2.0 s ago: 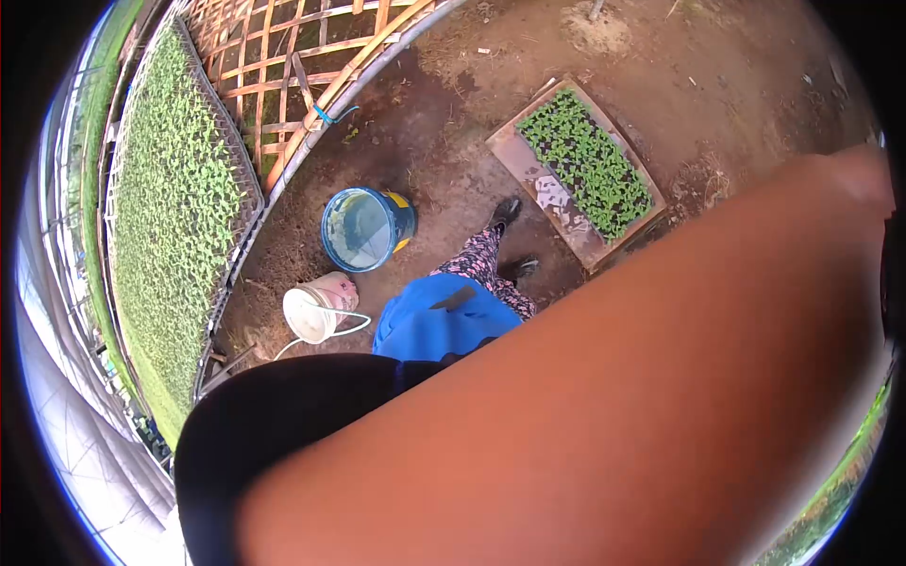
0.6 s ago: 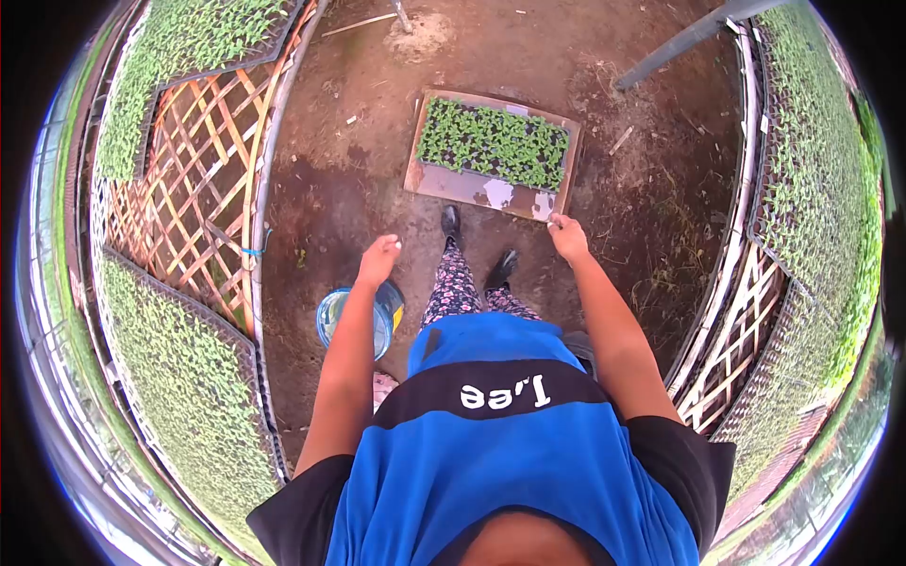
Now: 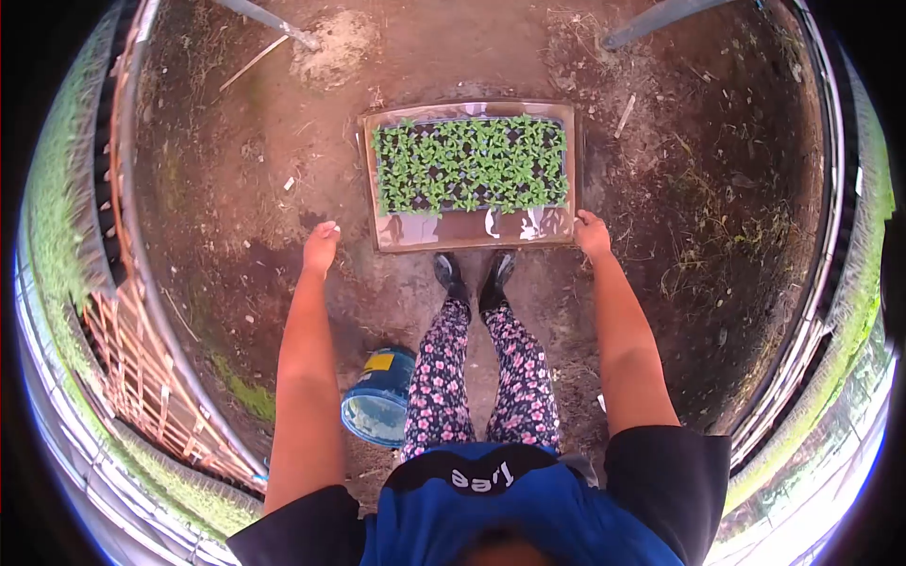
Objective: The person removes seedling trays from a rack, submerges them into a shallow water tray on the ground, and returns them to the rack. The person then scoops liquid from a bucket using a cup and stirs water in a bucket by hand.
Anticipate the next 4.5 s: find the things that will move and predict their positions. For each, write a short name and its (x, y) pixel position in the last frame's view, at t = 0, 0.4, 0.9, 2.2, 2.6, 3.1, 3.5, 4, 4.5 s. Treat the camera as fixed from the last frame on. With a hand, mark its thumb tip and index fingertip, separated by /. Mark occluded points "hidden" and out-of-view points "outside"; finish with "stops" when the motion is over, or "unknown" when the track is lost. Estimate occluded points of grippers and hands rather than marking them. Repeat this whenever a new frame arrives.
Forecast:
black plastic seedling tray: (470, 166) (470, 166) (467, 159) (182, 551) (117, 448) (113, 359) (118, 346) (116, 368) (116, 368)
left hand: (337, 228)/(335, 224) (365, 173)/(367, 175) (389, 173)/(383, 177) (113, 468)/(120, 474) (83, 426)/(86, 432) (88, 349)/(87, 349) (90, 346)/(87, 340) (72, 401)/(69, 400) outside
right hand: (577, 220)/(581, 213) (575, 173)/(578, 170) (557, 164)/(558, 168) unknown

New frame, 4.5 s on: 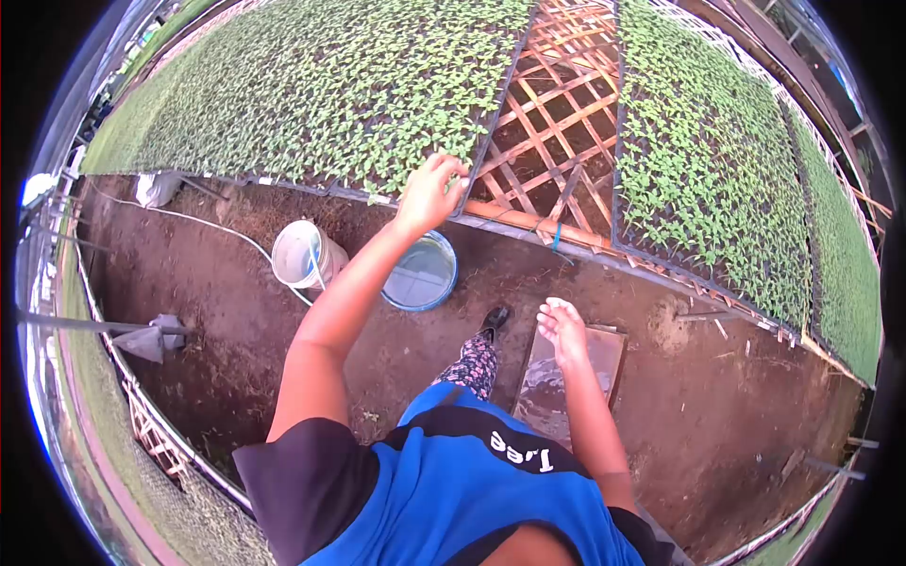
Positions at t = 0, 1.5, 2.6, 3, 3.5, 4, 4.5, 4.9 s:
black plastic seedling tray: (428, 113) (460, 40) (590, 467) (564, 422) (564, 398) stops
left hand: (464, 183)/(461, 173) (324, 259)/(328, 259) (570, 406)/(570, 400) (577, 382)/(578, 378) (579, 345)/(580, 340) (560, 327)/(563, 318) (546, 444)/(547, 439) (529, 388)/(532, 379)
right hand: (555, 304)/(550, 301) outside (628, 536)/(628, 537) (567, 468)/(563, 472) (548, 454)/(546, 456) (507, 464)/(507, 464) (526, 452)/(526, 450) (532, 519)/(536, 517)

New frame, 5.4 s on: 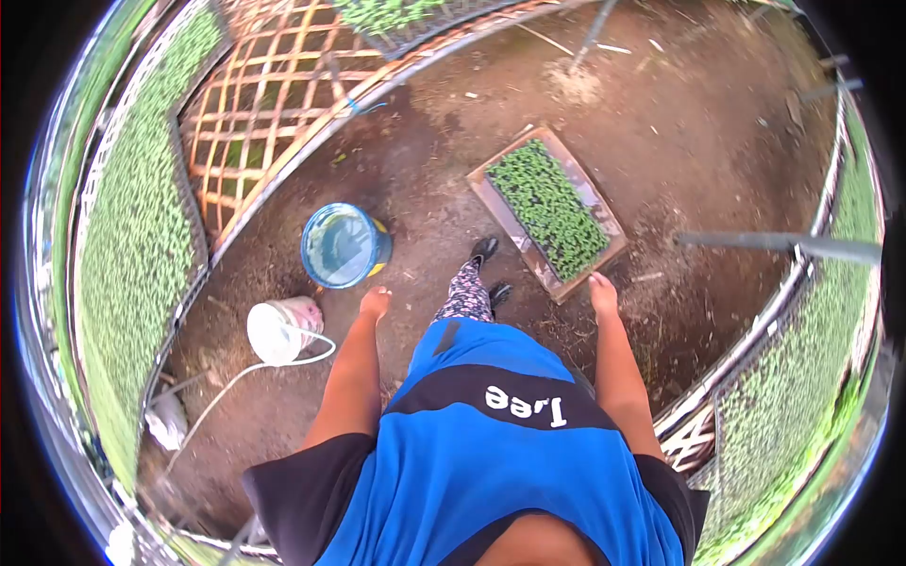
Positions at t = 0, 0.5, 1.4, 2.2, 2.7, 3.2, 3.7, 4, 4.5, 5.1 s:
black plastic seedling tray: (548, 209) (548, 209) (548, 209) (562, 201) (608, 170) (595, 158) (267, 27) (237, 41) (276, 51) (260, 51)
left hand: (391, 290)/(387, 290) (448, 245)/(444, 237) (515, 144)/(511, 143) (535, 164)/(530, 160) (545, 87)/(535, 86) (511, 91)/(498, 93) outside outside (251, 12)/(244, 13) (218, 108)/(222, 107)
right hand: (592, 278)/(592, 274) (597, 327)/(600, 324) (594, 272)/(596, 275) (591, 246)/(592, 252) (693, 286)/(691, 280) (702, 242)/(709, 249) (374, 47)/(381, 40) (289, 92)/(298, 91) (312, 124)/(316, 130) (325, 5)/(326, 12)

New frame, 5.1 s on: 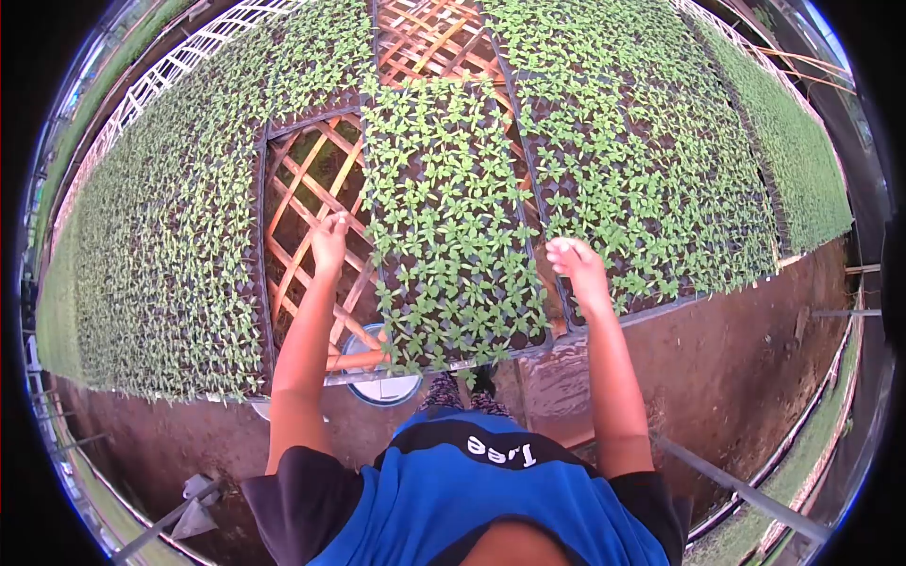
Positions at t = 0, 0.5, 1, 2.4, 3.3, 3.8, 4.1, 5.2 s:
black plastic seedling tray: (450, 219) (447, 220) (447, 181) (429, 29) stops
black plastic seedling tray: (323, 68) (323, 68) (323, 68) (323, 68) (301, 72) (291, 148) (282, 233) (238, 289)
left hand: (344, 218)/(347, 215) (380, 237)/(374, 241) (388, 199)/(377, 210) (363, 3)/outside (284, 320)/(280, 316) (341, 443)/(336, 436) (358, 505)/(352, 500) (347, 296)/(374, 281)
right hand: (564, 245)/(554, 243) (521, 215)/(523, 215) (515, 187)/(523, 188) outside (307, 119)/(311, 123) (298, 195)/(304, 204) (255, 232)/(261, 241) unknown

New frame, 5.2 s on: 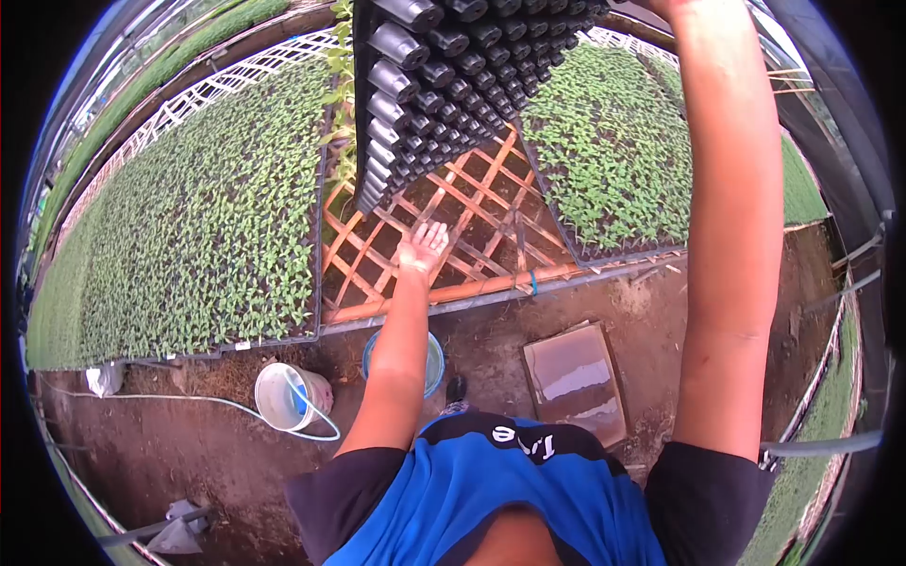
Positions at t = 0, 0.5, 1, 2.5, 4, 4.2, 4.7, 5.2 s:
black plastic seedling tray: (439, 88) (750, 425) (676, 479) (584, 391) stops
left hand: (406, 231)/(427, 224) (632, 349)/(633, 332) (639, 435)/(642, 429) (574, 337)/(574, 333) (587, 380)/(589, 376) (587, 382)/(589, 378) (580, 386)/(579, 385) (562, 388)/(570, 381)
right hand: outside (818, 431)/(810, 424) (727, 492)/(725, 495) (599, 454)/(600, 455) (597, 409)/(599, 409) stops

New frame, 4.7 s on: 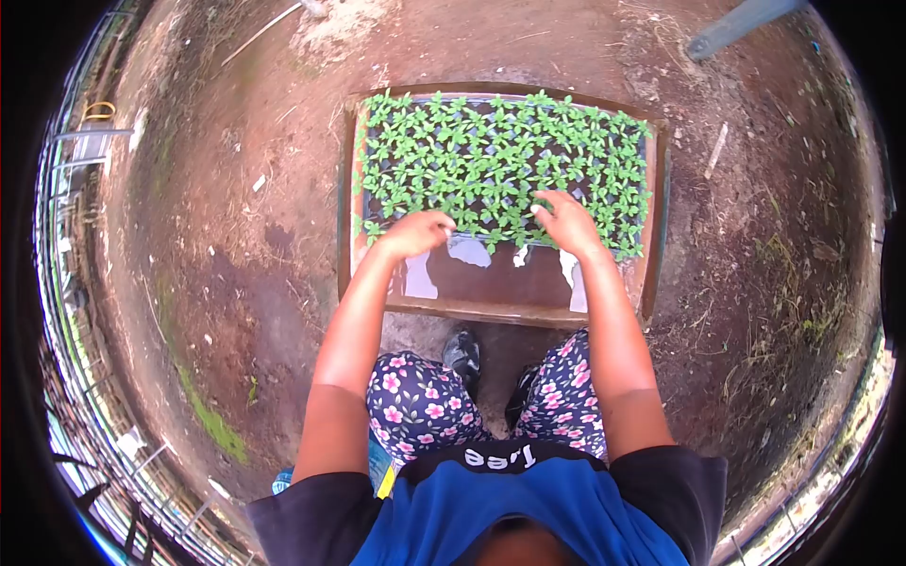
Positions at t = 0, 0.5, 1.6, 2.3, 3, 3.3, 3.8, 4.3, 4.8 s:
black plastic seedling tray: (504, 170) (504, 170) (497, 171) (509, 97) hidden hidden hidden (79, 456) (70, 445)
left hand: (450, 235)/(452, 227) (453, 255)/(450, 223) (346, 173)/(356, 176) (135, 150)/(135, 177) unknown
right hand: (538, 209)/(542, 195) (547, 211)/(551, 196) (652, 195)/(645, 190) (868, 164)/(849, 146) unknown

